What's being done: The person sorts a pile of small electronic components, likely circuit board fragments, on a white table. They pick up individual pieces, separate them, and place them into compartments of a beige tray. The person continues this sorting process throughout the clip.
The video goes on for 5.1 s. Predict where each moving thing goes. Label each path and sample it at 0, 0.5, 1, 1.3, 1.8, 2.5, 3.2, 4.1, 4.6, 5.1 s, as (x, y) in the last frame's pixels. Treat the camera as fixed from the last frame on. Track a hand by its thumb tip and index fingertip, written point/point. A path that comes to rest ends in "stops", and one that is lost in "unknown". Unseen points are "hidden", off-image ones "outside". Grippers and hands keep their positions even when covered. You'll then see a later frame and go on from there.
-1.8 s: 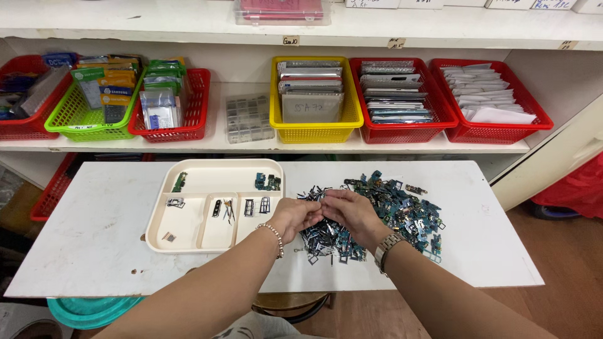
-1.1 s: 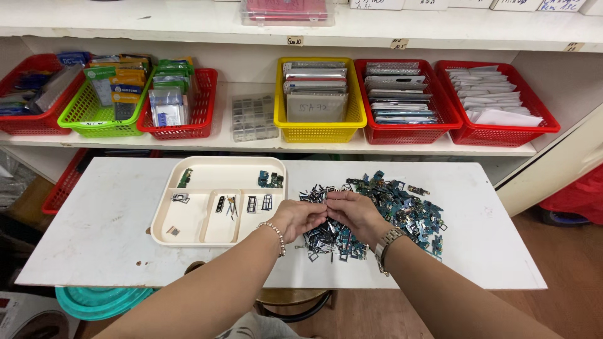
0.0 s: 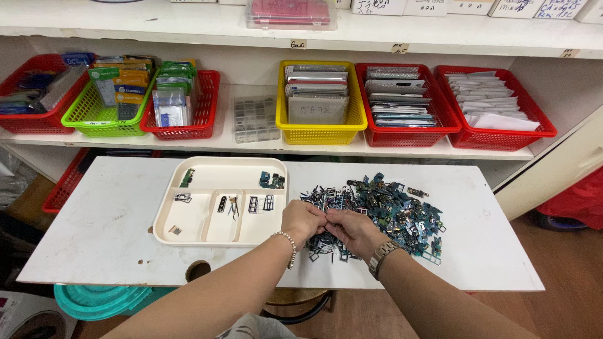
silver and black SIM tray: (183, 197) (183, 197) (183, 197) (183, 197) (183, 197) (179, 191) (181, 200) (225, 202) (250, 203) (249, 201)
bunch of tiny dark button strips: (325, 211) hidden hidden hidden hidden (188, 233) stops
left hand: (325, 222)/(325, 220) (323, 218)/(323, 215) (279, 191)/(282, 194) (197, 205)/(200, 207) (163, 221)/(167, 215) (175, 220)/(171, 210) (167, 209)/(163, 210) (252, 230)/(252, 230) (236, 201)/(239, 200) (231, 198)/(238, 199)
right hand: (330, 214)/(328, 213) (329, 210)/(328, 212) (309, 198)/(309, 195) (220, 209)/(218, 206) (183, 227)/(183, 229) (181, 201)/(180, 191) (178, 204)/(186, 194) (268, 185)/(274, 187) (252, 204)/(259, 199) (251, 204)/(254, 201)

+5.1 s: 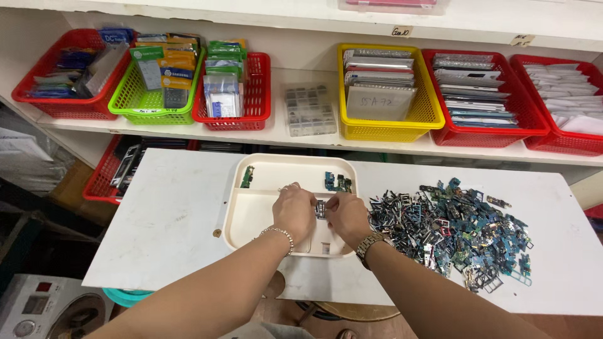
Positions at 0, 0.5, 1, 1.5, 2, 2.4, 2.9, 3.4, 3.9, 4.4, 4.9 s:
silver and black SIM tray: (320, 208) (335, 203) (322, 209) stops
small dark metal frame piece: hidden hidden hidden hidden hidden (445, 208) (441, 213) (424, 214) hidden hidden hidden
thin silver metal strip: hidden hidden hidden hidden hidden hidden hidden hidden hidden (422, 242) (405, 264)
left hand: (307, 207)/(314, 207) (334, 214)/(333, 211) (398, 222)/(399, 221) (409, 246)/(404, 231) (408, 245)/(404, 233) (435, 210)/(434, 214) (430, 211)/(432, 213) (415, 214)/(415, 217) (391, 225)/(390, 225) (380, 226)/(383, 220) (389, 261)/(388, 263)
right hand: (327, 213)/(329, 209) (341, 208)/(342, 208) (447, 221)/(443, 221) (457, 255)/(453, 235) (453, 233)/(452, 228) (462, 215)/(454, 210) (458, 214)/(446, 211) (436, 213)/(424, 209) (431, 224)/(428, 221) (429, 248)/(427, 242) (416, 287)/(413, 278)

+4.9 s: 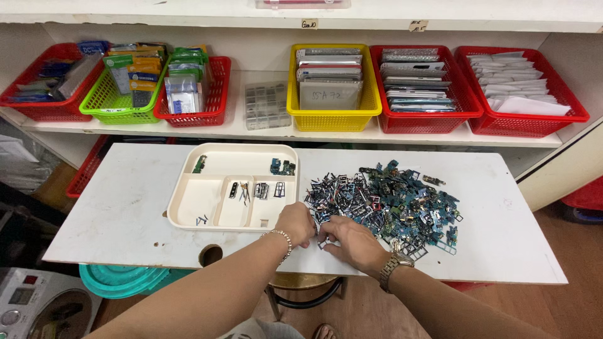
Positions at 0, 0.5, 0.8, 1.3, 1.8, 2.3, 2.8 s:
thin silver metal strip: (318, 229) (320, 229) (294, 218) (249, 198) (242, 195) (236, 191) (229, 188)
left hand: (312, 230)/(311, 232) (317, 241)/(317, 238) (319, 225)/(321, 225) (230, 187)/(238, 185) (207, 203)/(216, 201) (254, 206)/(256, 208) (212, 186)/(216, 187)
right hand: (326, 249)/(324, 242) (326, 242)/(330, 237) (328, 228)/(330, 216) (254, 203)/(255, 199) (226, 210)/(228, 209) (260, 222)/(267, 212) (236, 201)/(238, 194)

